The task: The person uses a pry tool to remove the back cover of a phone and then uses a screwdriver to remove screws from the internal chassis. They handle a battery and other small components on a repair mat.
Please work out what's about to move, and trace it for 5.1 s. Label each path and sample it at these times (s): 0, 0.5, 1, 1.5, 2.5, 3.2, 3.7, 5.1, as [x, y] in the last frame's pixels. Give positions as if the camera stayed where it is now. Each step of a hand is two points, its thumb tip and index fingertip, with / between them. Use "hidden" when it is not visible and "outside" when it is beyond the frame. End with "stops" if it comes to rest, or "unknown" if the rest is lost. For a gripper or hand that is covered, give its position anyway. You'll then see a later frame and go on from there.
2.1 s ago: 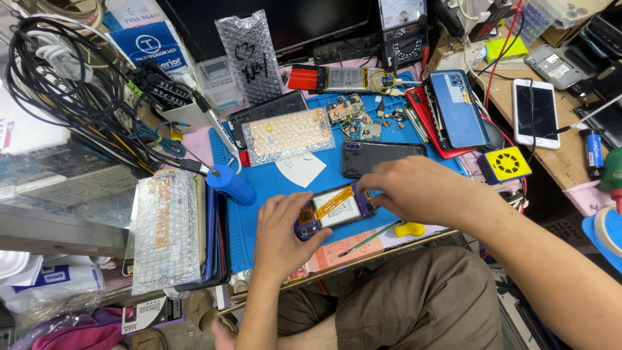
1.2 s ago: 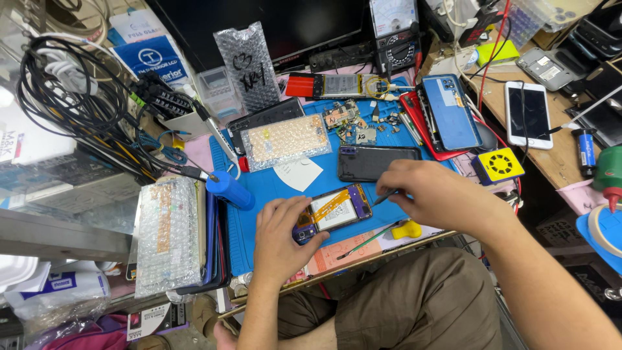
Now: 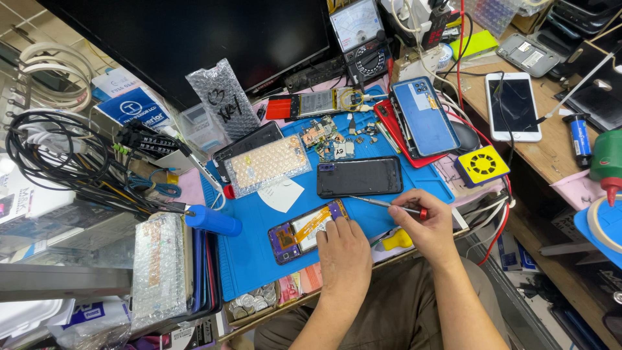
red-capped precision screwdriver: [391, 205] [390, 204] [371, 210] [374, 201] [411, 190] [407, 192] stops
left hand: [357, 241]/[352, 235] [342, 234]/[339, 234] [318, 231]/[324, 215] [329, 228]/[331, 222] [353, 189]/[354, 190] [338, 229]/[339, 224] [347, 235]/[343, 220] [331, 215]/[328, 216]
right hand: [391, 210]/[395, 204] [390, 212]/[394, 203] [366, 211]/[369, 209] [370, 199]/[375, 195] [422, 182]/[427, 174] [418, 184]/[422, 175] stops

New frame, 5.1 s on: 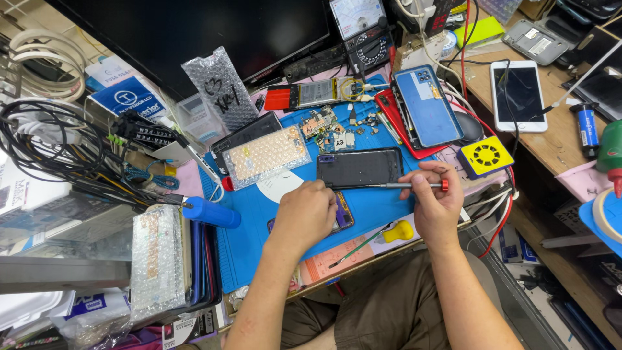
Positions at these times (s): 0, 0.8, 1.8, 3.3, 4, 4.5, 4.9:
left hand: [332, 206]/[329, 207] [344, 184]/[338, 182] [331, 195]/[329, 197] [333, 203]/[335, 195] [335, 194]/[330, 192] stops

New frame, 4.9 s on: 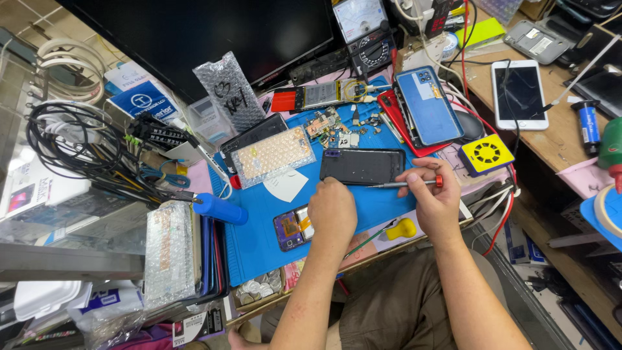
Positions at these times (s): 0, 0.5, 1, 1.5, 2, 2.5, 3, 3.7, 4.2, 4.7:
red-capped precision screwdriver: [404, 184] [405, 185] [404, 182] [375, 201] [361, 211] [374, 200] [386, 190] [412, 182] stops
left hand: [337, 190]/[334, 192] [343, 189]/[333, 192] [342, 189]/[339, 193] [344, 221]/[349, 215] [347, 228]/[349, 221] [359, 219]/[351, 198] [347, 236]/[347, 226] [352, 222]/[348, 214] [343, 215]/[338, 213] [356, 235]/[353, 227]
right hand: [411, 177]/[416, 163] [411, 177]/[415, 162] [404, 184]/[427, 160] [374, 202]/[383, 172] [361, 212]/[359, 183] [346, 223]/[332, 190] [382, 192]/[394, 155] [411, 180]/[435, 148] stops

